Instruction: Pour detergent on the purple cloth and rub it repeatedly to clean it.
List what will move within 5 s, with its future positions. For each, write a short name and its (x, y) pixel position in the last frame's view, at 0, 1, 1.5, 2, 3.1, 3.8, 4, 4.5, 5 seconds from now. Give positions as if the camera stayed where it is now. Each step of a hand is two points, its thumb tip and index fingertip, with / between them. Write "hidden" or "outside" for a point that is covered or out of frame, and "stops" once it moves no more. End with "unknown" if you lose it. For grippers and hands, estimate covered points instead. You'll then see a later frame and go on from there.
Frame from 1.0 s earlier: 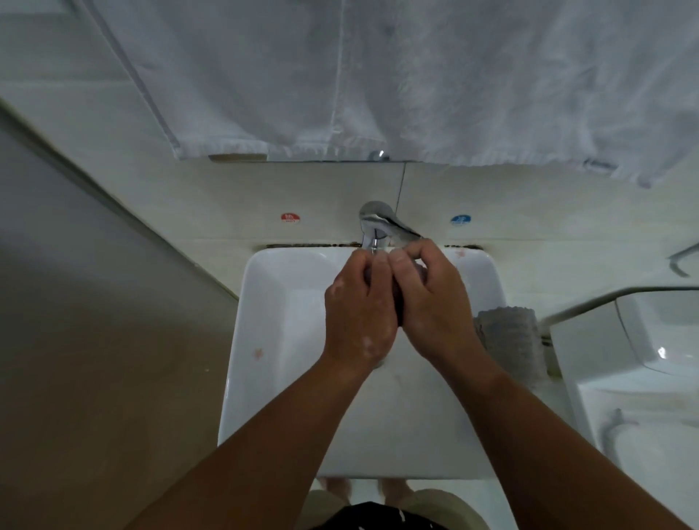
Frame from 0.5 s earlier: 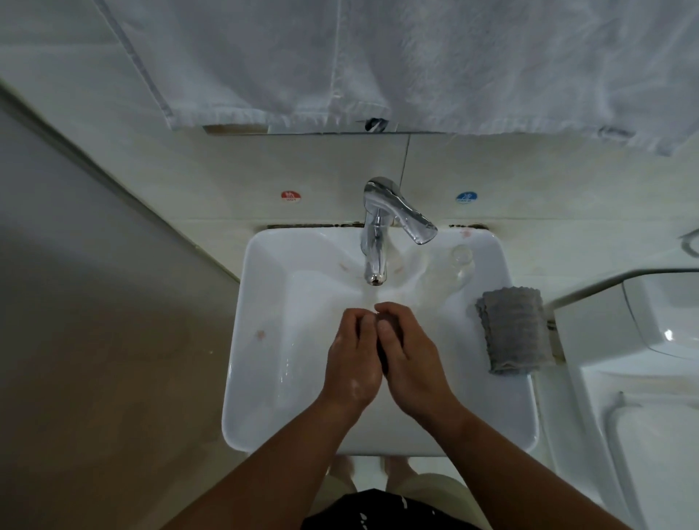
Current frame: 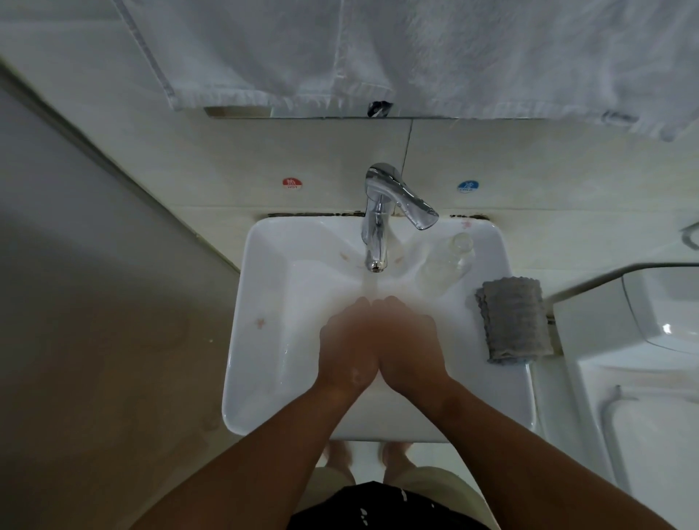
purple cloth: (379, 329) (374, 332) hidden hidden (366, 329) (371, 345) (370, 343) (373, 351) (374, 343)
left hand: (368, 308)/(373, 316) (361, 306)/(368, 309) (360, 296)/(372, 324) (361, 297)/(362, 311) (340, 306)/(352, 313) (320, 311)/(324, 323) (321, 310)/(328, 322) (316, 318)/(319, 324) (332, 337)/(330, 338)
right hand: (374, 326)/(372, 311) (379, 308)/(363, 319) (372, 306)/(372, 307) (374, 319)/(377, 303) (368, 315)/(364, 312) (397, 329)/(401, 324) (401, 319)/(404, 326) (404, 329)/(416, 333) (412, 342)/(417, 338)

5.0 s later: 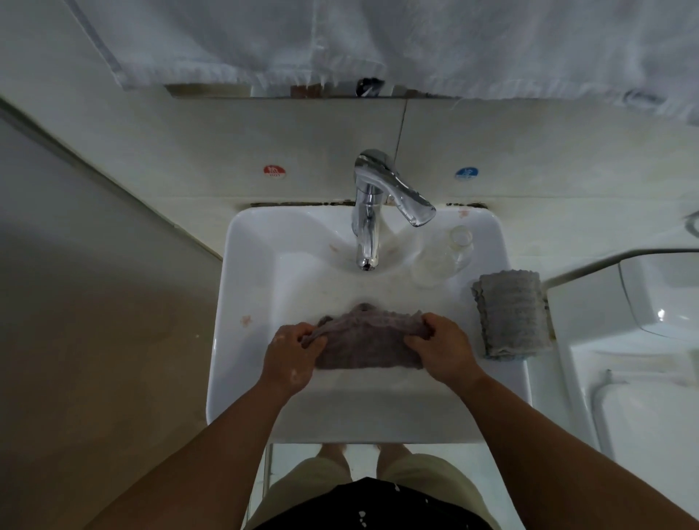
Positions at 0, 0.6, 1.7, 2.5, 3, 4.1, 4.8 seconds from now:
left hand: (322, 335)/(320, 335) (319, 343)/(320, 346) (323, 355)/(321, 346) (312, 328)/(309, 310) (322, 364)/(319, 341) (348, 337)/(350, 328) (348, 318)/(366, 314)
right hand: (406, 338)/(411, 334) (421, 361)/(422, 361) (414, 324)/(419, 320) (418, 327)/(420, 307) (406, 361)/(408, 341) (382, 342)/(384, 307) (399, 314)/(382, 327)

